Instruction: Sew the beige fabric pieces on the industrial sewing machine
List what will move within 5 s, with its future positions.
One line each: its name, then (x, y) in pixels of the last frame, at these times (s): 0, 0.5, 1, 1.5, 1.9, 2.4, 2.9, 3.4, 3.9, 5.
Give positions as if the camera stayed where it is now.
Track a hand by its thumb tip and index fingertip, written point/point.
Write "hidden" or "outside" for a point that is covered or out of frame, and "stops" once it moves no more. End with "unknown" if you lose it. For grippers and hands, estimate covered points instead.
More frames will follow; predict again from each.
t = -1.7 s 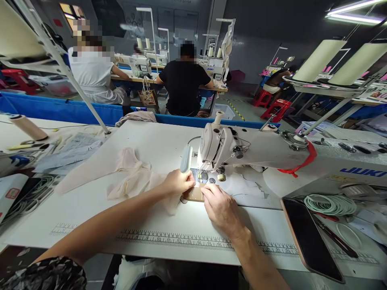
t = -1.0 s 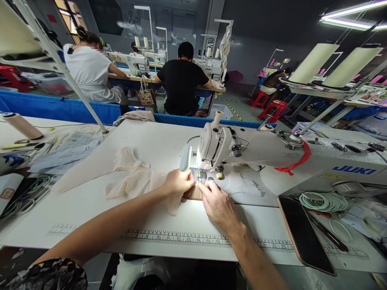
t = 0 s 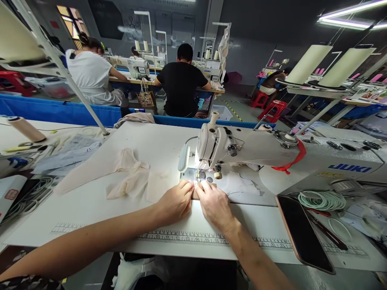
sewn beige fabric assembly: (151, 187) (151, 185) (151, 184) (151, 183) (151, 181) (149, 181) (150, 215) (147, 270) (130, 269) hidden
left hand: (191, 198)/(197, 192) (192, 192)/(194, 188) (193, 190)/(196, 186) (192, 190)/(195, 187) (192, 186)/(197, 184) (188, 176)/(193, 175) (160, 195)/(152, 196) (127, 274)/(120, 281) (127, 282)/(137, 255) (221, 185)/(217, 191)
right hand: (203, 193)/(195, 186) (212, 187)/(203, 179) (212, 187)/(205, 183) (213, 172)/(213, 182) (211, 173)/(211, 181) (207, 181)/(207, 188) (159, 255)/(159, 244) (191, 265)/(189, 274) (224, 264)/(217, 268) (242, 186)/(241, 188)

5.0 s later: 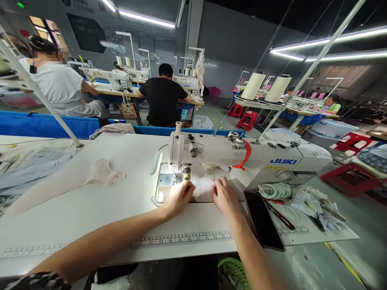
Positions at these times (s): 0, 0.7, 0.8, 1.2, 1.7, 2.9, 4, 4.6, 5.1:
small white fabric piece: (203, 189) (204, 187) (205, 187) (170, 194) (170, 195) (174, 191) (175, 188) (177, 185) (177, 185)
sheer beige fabric piece: hidden (59, 180) (61, 180) (86, 191) (127, 203) (140, 195) (136, 186) (136, 182) (136, 182)
left hand: (193, 187)/(190, 193) (114, 175)/(111, 175) (111, 174)/(109, 176) (133, 185)/(129, 188) (169, 189)/(165, 190) unknown
right hand: (214, 186)/(214, 188) (213, 184)/(213, 183) (214, 184)/(212, 182) (173, 198)/(170, 191) (172, 199)/(171, 198) (174, 198)/(171, 193) (182, 190)/(178, 189) (184, 176)/(185, 184) (184, 176)/(188, 186)

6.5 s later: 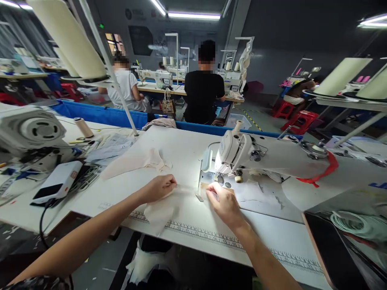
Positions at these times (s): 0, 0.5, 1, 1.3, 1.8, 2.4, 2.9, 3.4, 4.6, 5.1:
small white fabric piece: (200, 192) (208, 194) (210, 195) (207, 195) (210, 192) (212, 192) (212, 192) (212, 192) (220, 184) (219, 184)
sheer beige fabric piece: (162, 209) (161, 199) (161, 199) (161, 199) (161, 199) (161, 199) (161, 199) (175, 198) (178, 190) (178, 191)
sheer beige fabric piece: hidden (134, 163) (146, 177) (155, 188) (177, 186) (178, 184) (177, 185) (168, 186) (169, 181) (169, 181)
left hand: (176, 183)/(173, 187) (162, 162)/(159, 165) unknown
right hand: (209, 190)/(207, 192) (221, 193)/(219, 194) (228, 200)/(221, 199) (217, 207)/(210, 199) (215, 201)/(209, 192) (223, 197)/(214, 192) (221, 199)/(212, 189) (219, 197)/(212, 188) (230, 177)/(229, 188) (228, 177)/(231, 191)

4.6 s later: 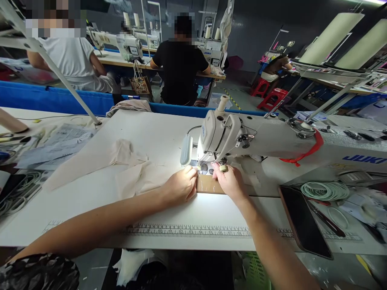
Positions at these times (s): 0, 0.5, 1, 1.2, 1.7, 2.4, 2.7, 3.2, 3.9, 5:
small white fabric piece: (204, 172) (203, 173) (192, 173) (179, 182) outside hidden hidden hidden hidden hidden
sheer beige fabric piece: (151, 195) (150, 196) (140, 198) (138, 200) (119, 289) hidden hidden hidden hidden hidden
sheer beige fabric piece: (145, 179) (146, 179) (143, 177) (151, 182) (57, 282) hidden hidden hidden hidden hidden
small white fabric piece: hidden hidden hidden hidden hidden hidden (234, 181) (240, 180) (233, 184) (194, 184)
sheer beige fabric piece: hidden hidden hidden hidden hidden hidden hidden hidden (96, 161) (122, 178)
left hand: (196, 184)/(195, 180) (195, 180)/(194, 180) (184, 163)/(186, 163) (175, 162)/(169, 163) (88, 278)/(78, 287) (135, 286)/(143, 268) (232, 244)/(239, 239) (239, 171)/(237, 174) (165, 171)/(165, 169) (159, 167)/(159, 171)
right hand: (214, 164)/(213, 175) (213, 165)/(216, 179) (217, 170)/(218, 179) (181, 199)/(182, 183) outside (209, 279)/(199, 281) (245, 179)/(242, 179) (246, 178)/(245, 181) (247, 180)/(248, 182) (199, 189)/(193, 181)

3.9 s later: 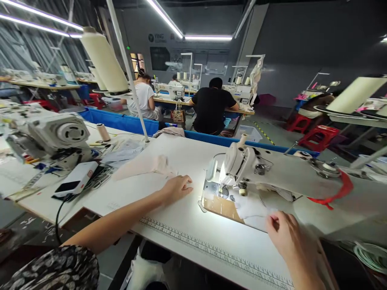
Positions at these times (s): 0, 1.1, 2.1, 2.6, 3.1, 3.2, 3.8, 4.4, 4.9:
small white fabric piece: (255, 217) (214, 204) (215, 205) (212, 204) (212, 203) (212, 203) (216, 203) (222, 199) (224, 197)
sheer beige fabric piece: (145, 166) (161, 180) (183, 200) (182, 200) (183, 198) (183, 198) (189, 190) (190, 191) (192, 187)
left hand: (189, 186)/(190, 184) (187, 179)/(186, 184) (211, 197)/(210, 198) (211, 198)/(209, 198) unknown
right hand: (271, 216)/(273, 220) (218, 209)/(213, 201) (223, 209)/(217, 210) (220, 210)/(215, 201) (217, 209)/(214, 200) (216, 209)/(214, 200) (220, 208)/(217, 207) (230, 203)/(227, 207) (235, 191)/(235, 200)

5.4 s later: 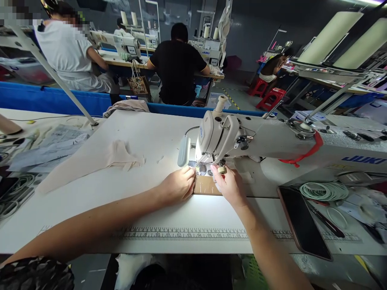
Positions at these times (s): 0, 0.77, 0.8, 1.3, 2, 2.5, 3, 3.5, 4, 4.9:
small white fabric piece: (203, 175) (192, 173) (191, 173) (190, 178) (188, 186) (189, 186) (189, 184) (194, 183) (193, 185) (197, 181)
sheer beige fabric piece: (164, 176) (157, 184) (157, 184) (151, 208) (133, 207) (133, 207) (133, 207) (133, 207) (133, 207) (148, 204)
sheer beige fabric piece: hidden hidden hidden hidden (87, 168) (115, 188) (149, 187) (153, 184) (146, 181) (144, 180)
left hand: (195, 183)/(194, 179) (177, 167)/(174, 174) (177, 167)/(172, 174) (164, 174)/(162, 181) (135, 159)/(137, 164) (128, 161)/(127, 165) (185, 177)/(179, 182) (198, 177)/(190, 180) (190, 177)/(188, 179) (191, 178)/(190, 181)
right hand: (213, 167)/(214, 175) (210, 176)/(207, 180) (207, 177)/(204, 180) unknown

